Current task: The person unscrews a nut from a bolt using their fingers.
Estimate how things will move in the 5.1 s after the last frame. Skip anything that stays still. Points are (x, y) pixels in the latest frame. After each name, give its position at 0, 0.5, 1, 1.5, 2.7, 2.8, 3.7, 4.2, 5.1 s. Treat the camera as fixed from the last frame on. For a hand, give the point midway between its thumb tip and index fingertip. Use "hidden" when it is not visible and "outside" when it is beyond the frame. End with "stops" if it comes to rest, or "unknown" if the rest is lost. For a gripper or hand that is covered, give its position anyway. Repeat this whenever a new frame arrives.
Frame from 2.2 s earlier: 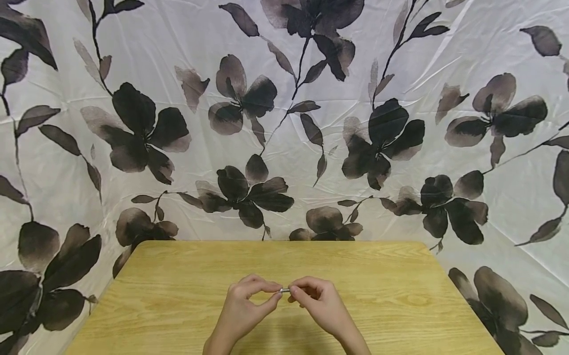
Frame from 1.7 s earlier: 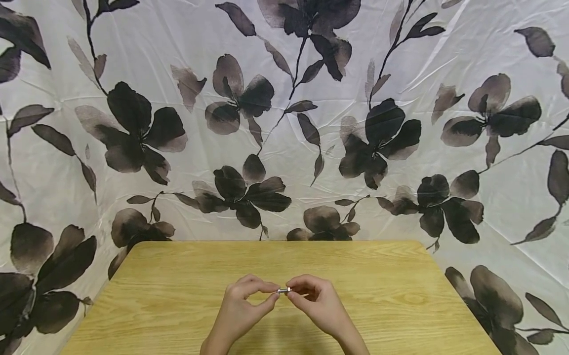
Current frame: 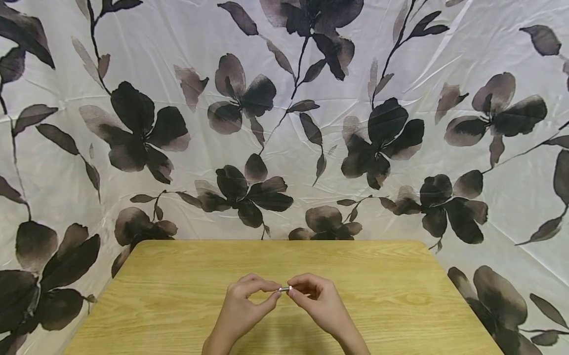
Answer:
right hand: (280, 286) (279, 289) (283, 278) (281, 286) (282, 288) (281, 288) (287, 275) (281, 285) (286, 277)

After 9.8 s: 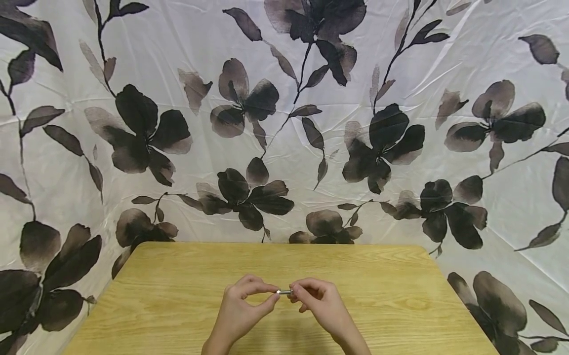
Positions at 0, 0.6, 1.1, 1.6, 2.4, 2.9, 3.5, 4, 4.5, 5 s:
small silver bolt: (284, 292) (284, 293) (284, 292) (284, 293) (284, 291) (284, 292) (283, 292) (279, 292) (276, 307) (276, 322)
small silver nut: (292, 291) (292, 293) (293, 291) (293, 292) (292, 291) (293, 291) (292, 292) (294, 293) (301, 305) (295, 320)
left hand: (272, 291) (272, 292) (273, 291) (271, 291) (271, 290) (272, 290) (271, 291) (267, 287) (267, 305) (266, 320)
right hand: (283, 285) (282, 289) (283, 289) (282, 290) (283, 288) (283, 290) (283, 291) (286, 289) (292, 303) (286, 318)

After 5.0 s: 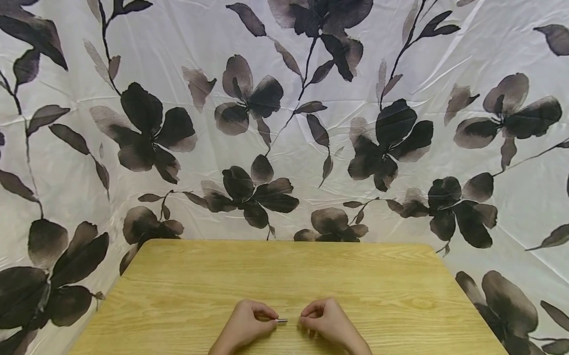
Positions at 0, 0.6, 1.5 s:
right hand: (291, 316) (288, 326) (288, 328)

